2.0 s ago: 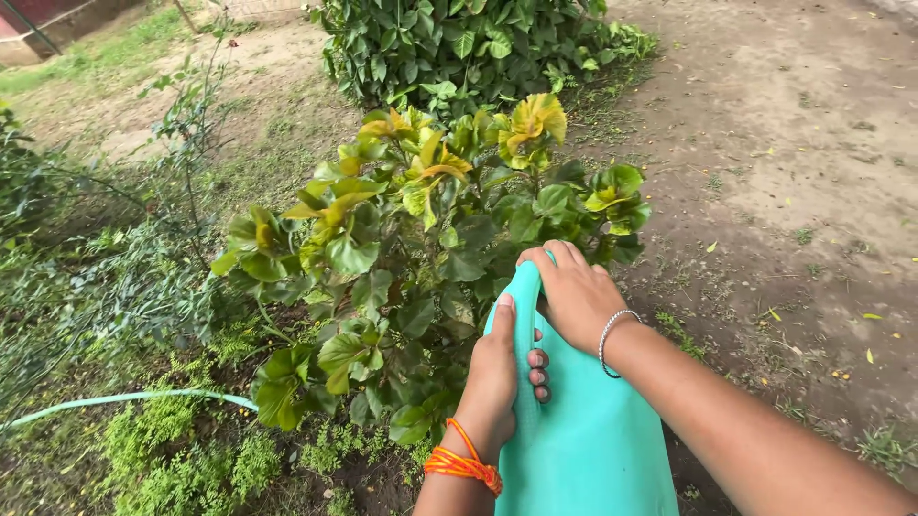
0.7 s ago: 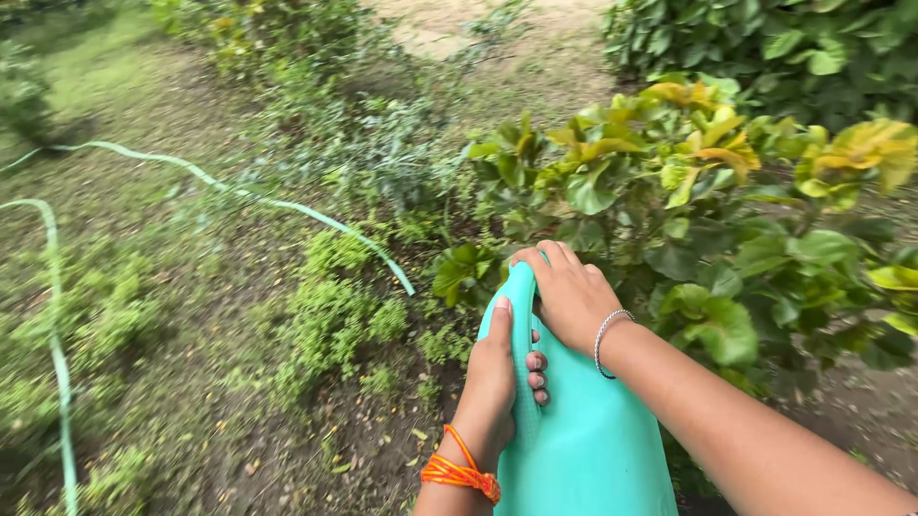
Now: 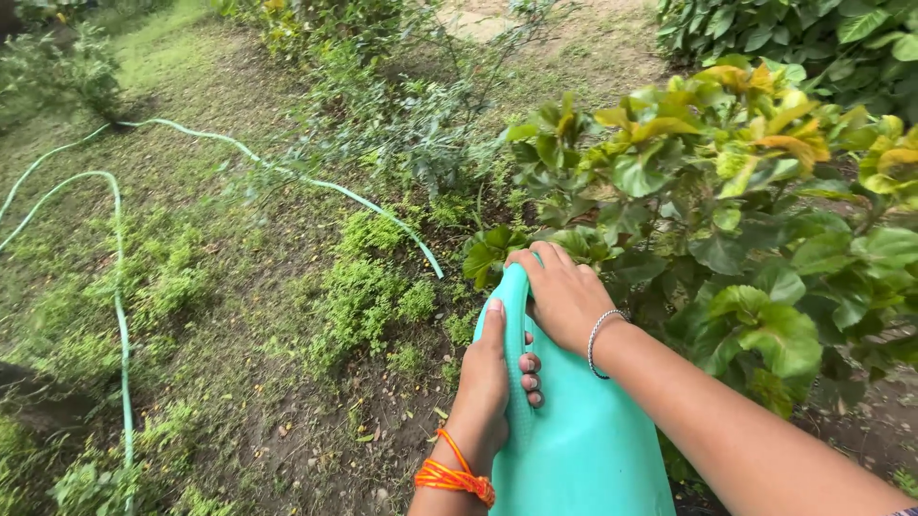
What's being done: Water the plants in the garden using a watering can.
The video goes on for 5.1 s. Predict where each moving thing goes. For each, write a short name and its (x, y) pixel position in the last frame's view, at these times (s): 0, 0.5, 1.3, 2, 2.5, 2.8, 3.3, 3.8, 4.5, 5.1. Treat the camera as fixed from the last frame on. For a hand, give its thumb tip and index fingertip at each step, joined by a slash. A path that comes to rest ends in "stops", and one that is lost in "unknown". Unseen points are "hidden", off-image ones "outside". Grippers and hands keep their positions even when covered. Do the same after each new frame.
turquoise plastic watering can: (571, 411) (626, 416) (728, 453) (781, 474) (723, 439) (671, 422) (622, 416) (573, 422) (531, 425) (565, 419)
left hand: (493, 303)/(527, 340) (570, 289)/(596, 336) (717, 304)/(724, 361) (787, 318)/(787, 379) (709, 291)/(720, 346) (638, 283)/(656, 334) (564, 287)/(591, 333) (499, 306)/(531, 345) (446, 321)/(482, 355) (500, 305)/(529, 346)
right hand: (531, 304)/(514, 261) (603, 299)/(598, 256) (744, 330)/(761, 285) (812, 347)/(838, 303) (740, 311)/(755, 268) (674, 298)/(676, 259) (607, 294)/(593, 252) (536, 307)/(523, 266) (487, 316)/(468, 277) (537, 311)/(524, 269)

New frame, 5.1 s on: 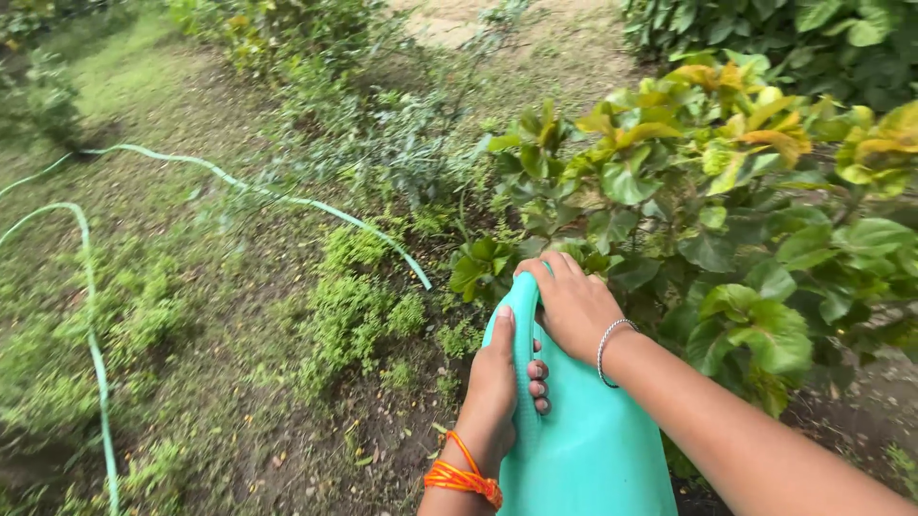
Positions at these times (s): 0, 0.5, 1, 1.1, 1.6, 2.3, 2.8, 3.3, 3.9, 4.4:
turquoise plastic watering can: (577, 419) (627, 415) (695, 434) (710, 438) (727, 442) (713, 432) (686, 433) (658, 420) (659, 418) (661, 431)
left hand: (503, 310)/(535, 348) (569, 290)/(596, 336) (667, 292)/(682, 346) (686, 295)/(699, 351) (704, 298)/(717, 356) (683, 282)/(701, 336) (642, 284)/(667, 339) (601, 298)/(630, 349) (610, 315)/(636, 358) (628, 316)/(639, 360)
right hand: (539, 312)/(523, 272) (604, 300)/(598, 258) (696, 312)/(702, 270) (712, 318)/(719, 275) (731, 323)/(741, 278) (712, 303)/(715, 260) (671, 306)/(667, 261) (633, 312)/(624, 267) (640, 323)/(630, 270) (645, 322)/(636, 272)

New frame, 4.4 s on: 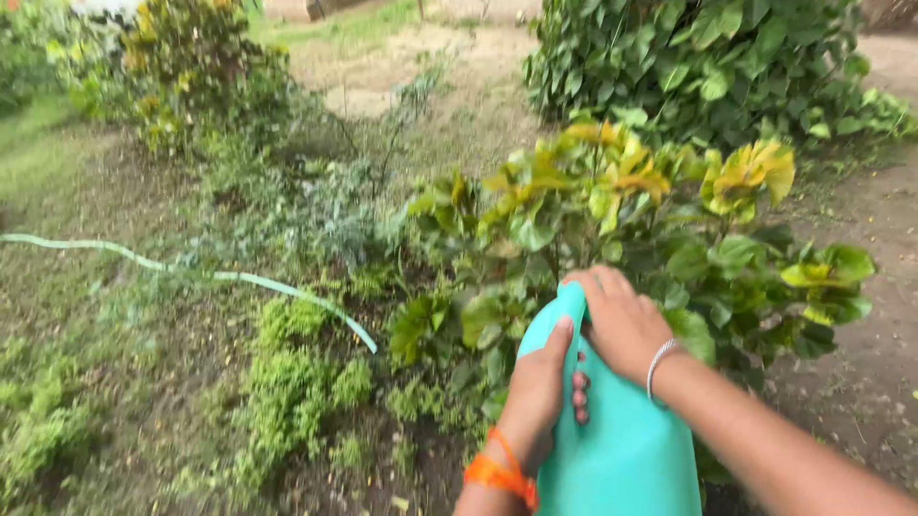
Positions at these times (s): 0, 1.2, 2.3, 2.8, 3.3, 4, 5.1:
turquoise plastic watering can: (610, 423) (561, 421) (653, 432) (665, 435) (623, 418) (553, 427) (590, 425)
left hand: (566, 320)/(582, 360) (506, 328)/(525, 366) (632, 322)/(639, 369) (647, 322)/(653, 369) (587, 313)/(602, 356) (492, 332)/(515, 369) (536, 318)/(554, 359)
right hand: (584, 327)/(570, 283) (522, 333)/(505, 293) (646, 342)/(639, 290) (658, 341)/(654, 288) (600, 328)/(593, 283) (510, 340)/(492, 300) (553, 329)/(538, 284)

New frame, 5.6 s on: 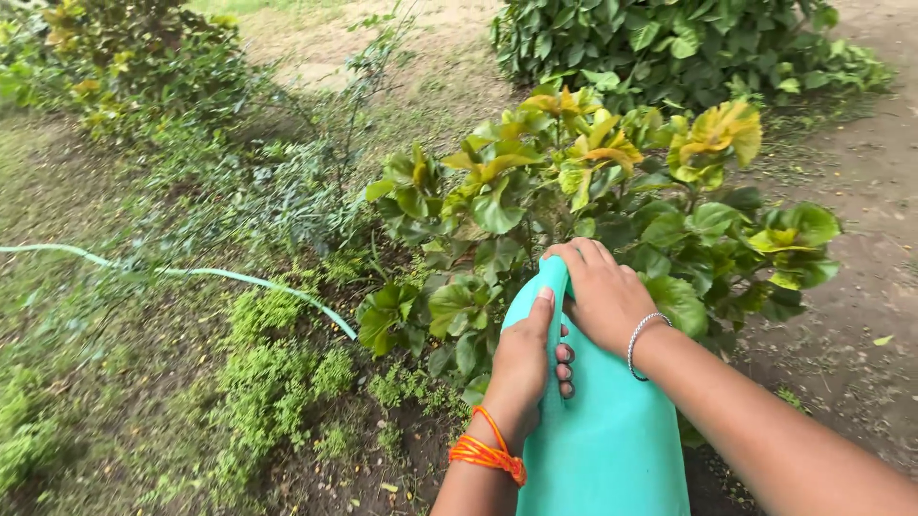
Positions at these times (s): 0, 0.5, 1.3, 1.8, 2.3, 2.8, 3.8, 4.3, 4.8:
turquoise plastic watering can: (595, 404) (591, 405) (541, 418) (521, 409) (379, 379) (270, 376) (247, 300) (262, 306) (304, 342)
left hand: (546, 292)/(564, 335) (546, 293)/(562, 336) (494, 301)/(512, 343) (480, 305)/(499, 349) (358, 280)/(370, 323) (257, 282)/(267, 323) (258, 219)/(256, 255) (275, 218)/(273, 256) (328, 246)/(322, 289)
right hand: (565, 303)/(551, 256) (563, 305)/(552, 258) (520, 313)/(505, 270) (504, 318)/(487, 272) (393, 296)/(378, 256) (292, 289)/(289, 258) (292, 237)/(290, 208) (312, 239)/(313, 208) (368, 272)/(375, 236)

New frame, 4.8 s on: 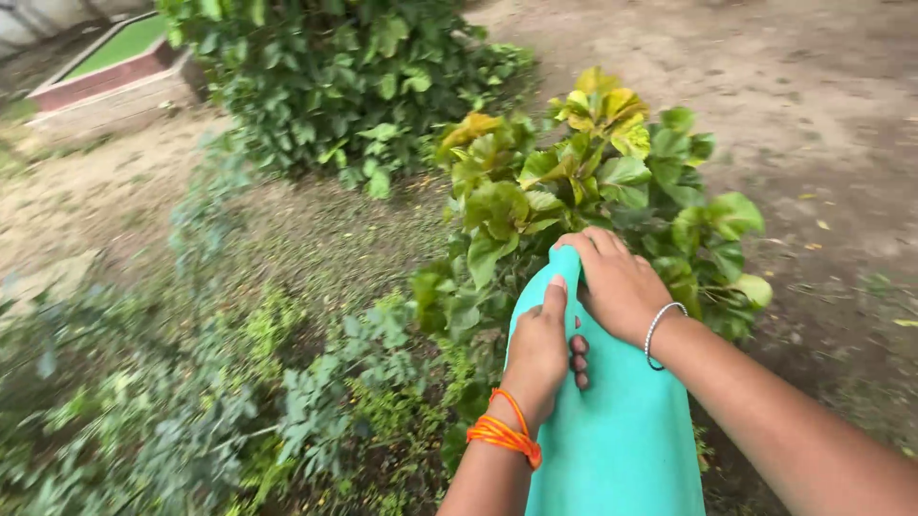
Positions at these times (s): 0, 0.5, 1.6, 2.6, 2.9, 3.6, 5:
turquoise plastic watering can: (607, 396) (596, 378) (516, 379) (630, 346) (602, 362) (482, 394) (577, 374)
left hand: (558, 279)/(578, 328) (550, 262)/(570, 309) (454, 311)/(482, 341) (599, 246)/(601, 284) (568, 250)/(571, 286) (418, 305)/(434, 336) (536, 277)/(545, 312)
right hand: (578, 287)/(563, 247) (569, 278)/(559, 236) (481, 306)/(455, 273) (602, 255)/(591, 214) (573, 259)/(560, 220) (430, 306)/(410, 275) (547, 287)/(535, 249)

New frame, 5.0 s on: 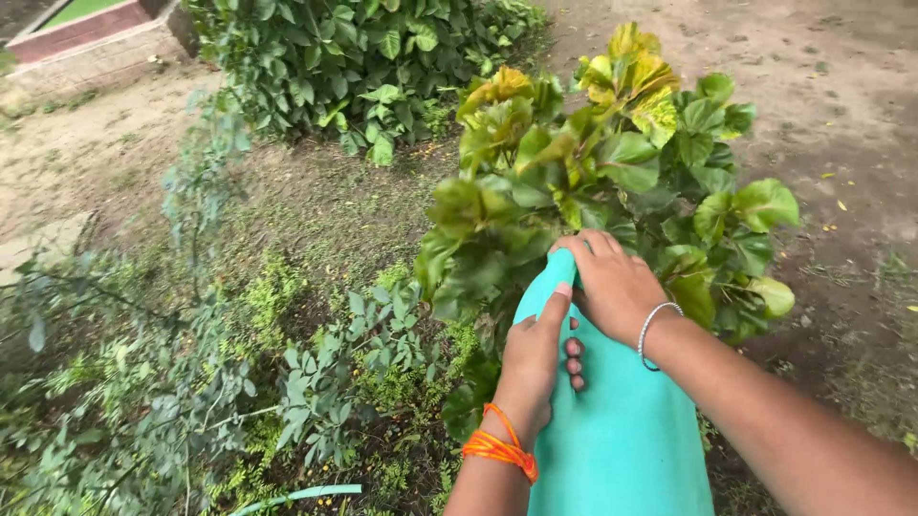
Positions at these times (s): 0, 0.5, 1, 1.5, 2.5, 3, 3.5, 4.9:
turquoise plastic watering can: (608, 397) (538, 409) (577, 392) (657, 387) (504, 395) (506, 399) (593, 390) (590, 402)
left hand: (567, 288)/(574, 327) (471, 316)/(489, 350) (523, 305)/(537, 340) (621, 287)/(626, 328) (433, 316)/(456, 352) (437, 320)/(459, 355) (542, 295)/(554, 336) (536, 311)/(553, 349)
right hand: (573, 294)/(561, 250) (491, 308)/(466, 272) (539, 301)/(517, 261) (628, 293)/(617, 247) (456, 311)/(426, 277) (460, 317)/(433, 279) (556, 300)/(540, 259) (546, 311)/(532, 270)

